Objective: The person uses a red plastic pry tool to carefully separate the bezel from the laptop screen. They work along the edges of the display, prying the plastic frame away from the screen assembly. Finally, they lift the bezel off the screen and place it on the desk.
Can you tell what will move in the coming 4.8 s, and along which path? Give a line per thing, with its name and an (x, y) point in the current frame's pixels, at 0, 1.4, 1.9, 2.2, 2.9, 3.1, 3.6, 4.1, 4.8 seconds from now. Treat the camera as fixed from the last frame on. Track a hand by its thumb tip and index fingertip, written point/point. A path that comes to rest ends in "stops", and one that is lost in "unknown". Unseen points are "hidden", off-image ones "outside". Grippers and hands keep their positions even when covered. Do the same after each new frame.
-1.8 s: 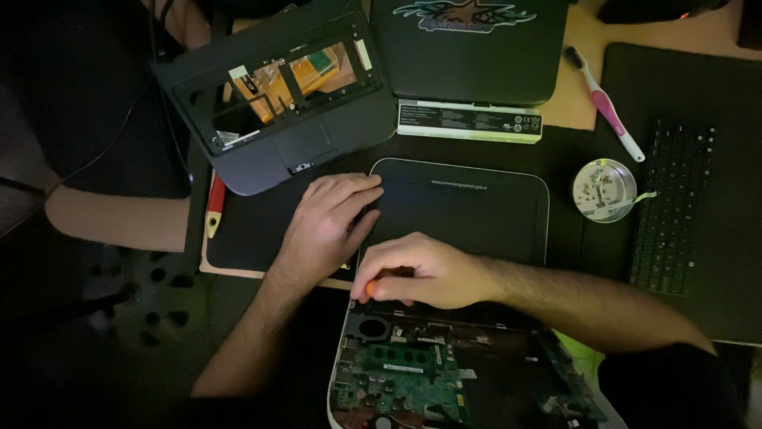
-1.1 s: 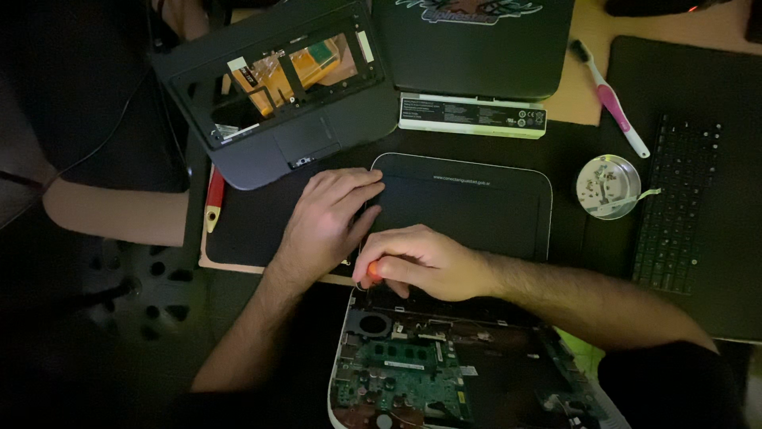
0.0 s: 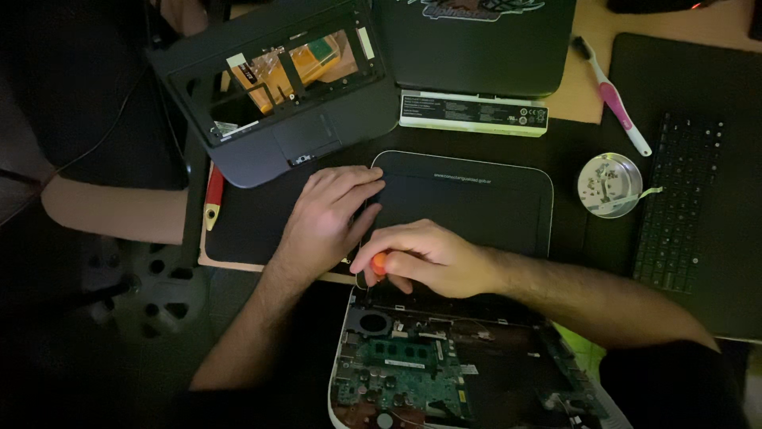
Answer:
orange-red screwdriver: (379, 265) (379, 277) (380, 270) (394, 261) (686, 212) (692, 191) (702, 193) (709, 198) (470, 215)
silver hard drive: hidden hidden hidden hidden (337, 216) (337, 216) (337, 216) (333, 208) (362, 204)
left hand: (379, 205)/(382, 184) (379, 206)/(382, 184) (379, 205)/(383, 184) (379, 205)/(385, 184) (376, 194)/(386, 186) (363, 199)/(370, 171) (337, 266)/(336, 166) (340, 256)/(342, 166) (239, 153)/(184, 119)
right hand: (384, 262)/(357, 272) (382, 272)/(354, 283) (384, 267)/(362, 280) (401, 252)/(373, 269) (643, 204)/(667, 202) (650, 184)/(686, 181) (674, 180)/(701, 180) (682, 185)/(704, 179) (460, 208)/(458, 192)

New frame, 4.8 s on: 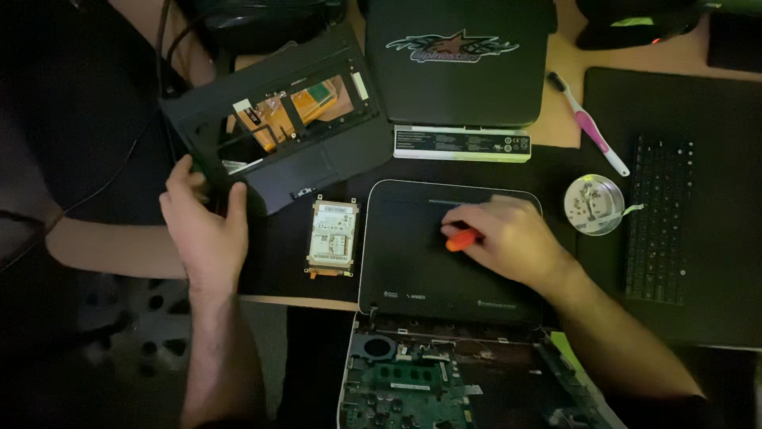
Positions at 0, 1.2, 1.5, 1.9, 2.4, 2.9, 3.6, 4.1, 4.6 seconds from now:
orange-red screwdriver: (462, 240) (632, 260) (759, 273) outside outside outside (717, 187) (667, 249) (675, 290)
black laptop palmrest frame: (283, 123) (473, 166) (622, 168) (693, 172) (749, 166) (666, 122) (646, 110) stops
pink and white toothbrush: (588, 125) (588, 125) (588, 125) (593, 144) (616, 103) (530, 113) (551, 133) (534, 153) (495, 198)
black laptop keyboard: (661, 219) (661, 219) (661, 219) (661, 219) (661, 219) (661, 219) (661, 219) (683, 229) (679, 251)
left hand: (240, 190)/(189, 161) (382, 186)/(382, 158) (500, 159)/(520, 147) (533, 130)/(584, 114) (591, 112)/(596, 109) (545, 132)/(546, 142) (556, 156)/(558, 166) (539, 178)/(544, 187) (502, 215)/(509, 225)
right hand: (452, 233)/(449, 218) (583, 238)/(596, 207) (700, 246)/(717, 236) (756, 257)/outside outside (733, 187)/(747, 178) (700, 185)/(718, 163) (622, 261)/(676, 263) (625, 303)/(682, 306)

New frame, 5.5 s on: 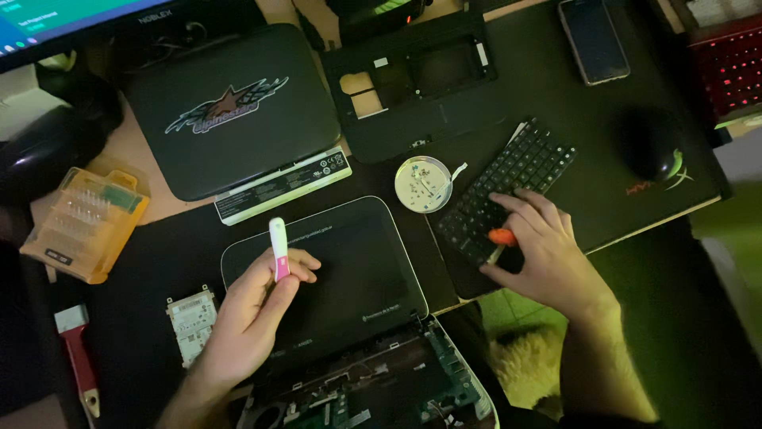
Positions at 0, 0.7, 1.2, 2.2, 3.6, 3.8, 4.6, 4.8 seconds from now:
orange-red screwdriver: (501, 237) (492, 206) (476, 179) (301, 232) (340, 170) (337, 176) (332, 185) (331, 186)
pink and white toothbrush: (281, 265) (273, 273) (263, 282) (204, 261) (81, 286) (81, 286) (81, 286) (102, 268)
black laptop keyboard: (507, 188) (519, 154) (521, 147) (512, 153) stops
silver hard drive: (193, 327) (193, 327) (193, 327) hidden (171, 342) (155, 340) hidden hidden
left hand: (293, 276)/(311, 280) (289, 283)/(303, 289) (282, 287)/(297, 291) (227, 263)/(233, 260) (225, 369)/(199, 286) (214, 361)/(177, 276) (162, 299)/(145, 276) (163, 277)/(152, 267)
right hand: (484, 273)/(506, 245) (473, 218)/(498, 209) (448, 205)/(483, 180) (311, 231)/(292, 220) (326, 180)/(327, 180) (323, 189)/(323, 185) (316, 201)/(317, 197) (315, 202)/(316, 200)

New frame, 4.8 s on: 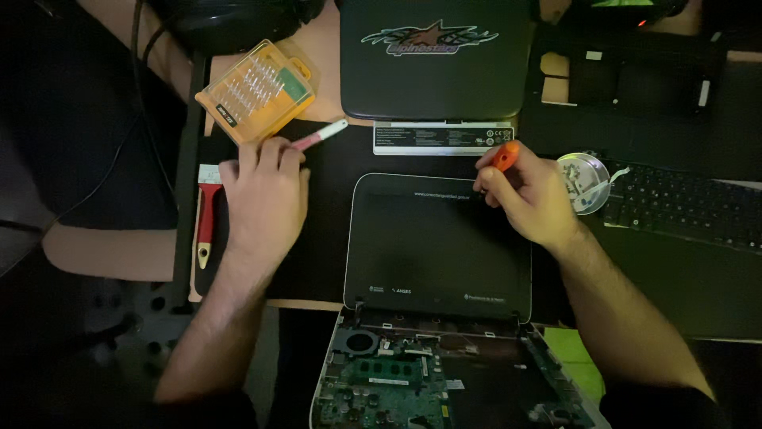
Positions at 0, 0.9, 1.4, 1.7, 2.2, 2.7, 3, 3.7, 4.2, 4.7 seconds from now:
orange-red screwdriver: (504, 158) (523, 152) (508, 173) (498, 172) (541, 151) (520, 163) stops
pink and white toothbrush: (298, 144) (432, 163) (432, 170) stops
silver hard drive: hidden (267, 212) (266, 199) (256, 202) (246, 207) (246, 207) (246, 207) (250, 199) (221, 198) (225, 199)
red-handled paintbrush: (207, 203) (207, 203) (207, 203) (207, 203) (207, 203) (211, 199) (205, 201) (313, 213) (313, 213) (321, 186)
left hand: (302, 176)/(299, 162) (422, 162)/(426, 160) (310, 213)/(289, 182) (279, 207)/(276, 185) (326, 194)/(327, 182) (215, 221)/(202, 212) (217, 221)/(195, 228) (298, 219)/(281, 217) (242, 218)/(226, 202) (321, 197)/(317, 182)
right hand: (481, 167)/(478, 166) (499, 160)/(495, 158) (483, 176)/(487, 173) (471, 181)/(473, 178) (513, 158)/(519, 141) (499, 172)/(501, 159) (496, 169)/(501, 153) (497, 171)/(501, 159) (494, 170)/(497, 158) (488, 172)/(495, 160)

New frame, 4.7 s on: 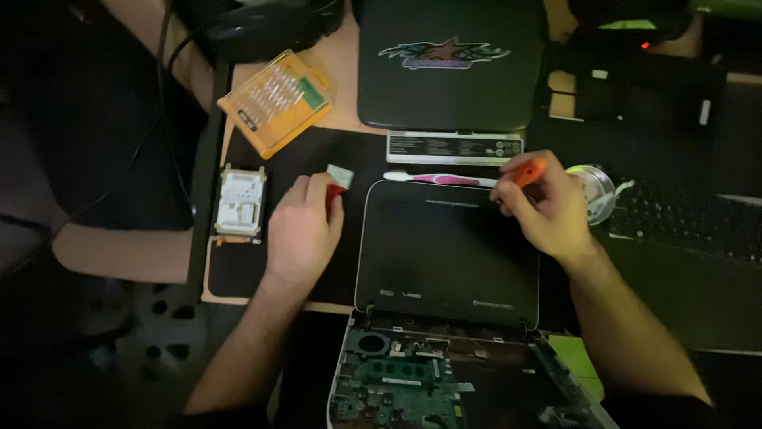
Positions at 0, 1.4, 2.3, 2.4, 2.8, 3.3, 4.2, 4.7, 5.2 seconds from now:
orange-red screwdriver: (525, 175) (581, 167) (574, 169) (573, 169) (575, 169) (576, 170) (566, 174) (556, 178) (570, 165)
pink and white toothbrush: (443, 179) (451, 174) (466, 166) stops
red-handled paintbrush: (335, 191) (342, 133) stops
left hand: (334, 202)/(331, 187) (410, 180)/(416, 178) (440, 203)/(446, 187) (441, 204)/(446, 184) (440, 204)/(445, 184) (439, 204)/(445, 185) (441, 203)/(446, 185) (442, 201)/(446, 186) (497, 229)/(509, 198)
right hand: (498, 181)/(505, 170) (554, 176)/(573, 154) (542, 172)/(568, 157) (542, 173)/(569, 160) (546, 173)/(571, 160) (544, 174)/(572, 163) (542, 186)/(565, 167) (536, 188)/(553, 171) (544, 177)/(562, 156)

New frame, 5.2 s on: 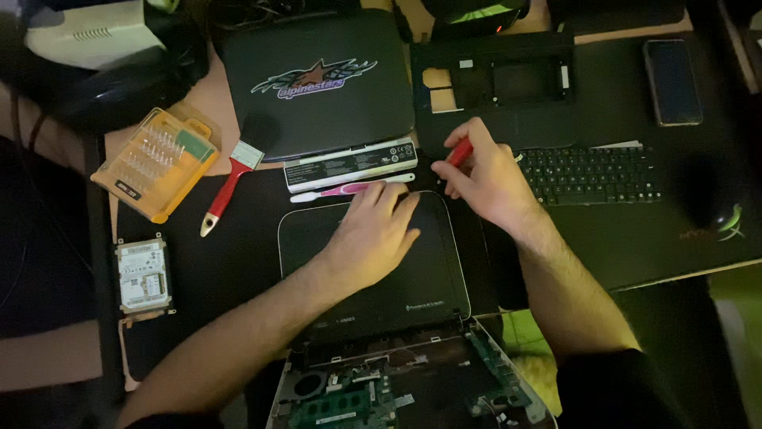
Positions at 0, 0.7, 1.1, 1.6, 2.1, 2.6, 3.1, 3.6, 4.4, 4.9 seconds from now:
orange-red screwdriver: (458, 155) (435, 171) (478, 171) (482, 212) (484, 163) (508, 170) (516, 224) (487, 241) (526, 233) (508, 266)
open disassembled laptop: (380, 332) (361, 338) (361, 338) (366, 341) (366, 341) (368, 338) stops
left hand: (414, 230)/(416, 198) (401, 205)/(391, 192) (416, 223)/(408, 200) (423, 235)/(414, 206) (423, 233)/(417, 205) (425, 229)/(424, 208) (424, 232)/(432, 206) (421, 234)/(431, 203) (427, 228)/(437, 216) (430, 224)/(437, 218)
right hand: (439, 171)/(449, 149) (415, 184)/(431, 159) (442, 187)/(470, 157) (441, 216)/(473, 203) (464, 173)/(479, 153) (481, 181)/(505, 156) (468, 221)/(515, 211) (443, 232)/(481, 232) (504, 222)/(531, 222) (458, 247)/(507, 253)

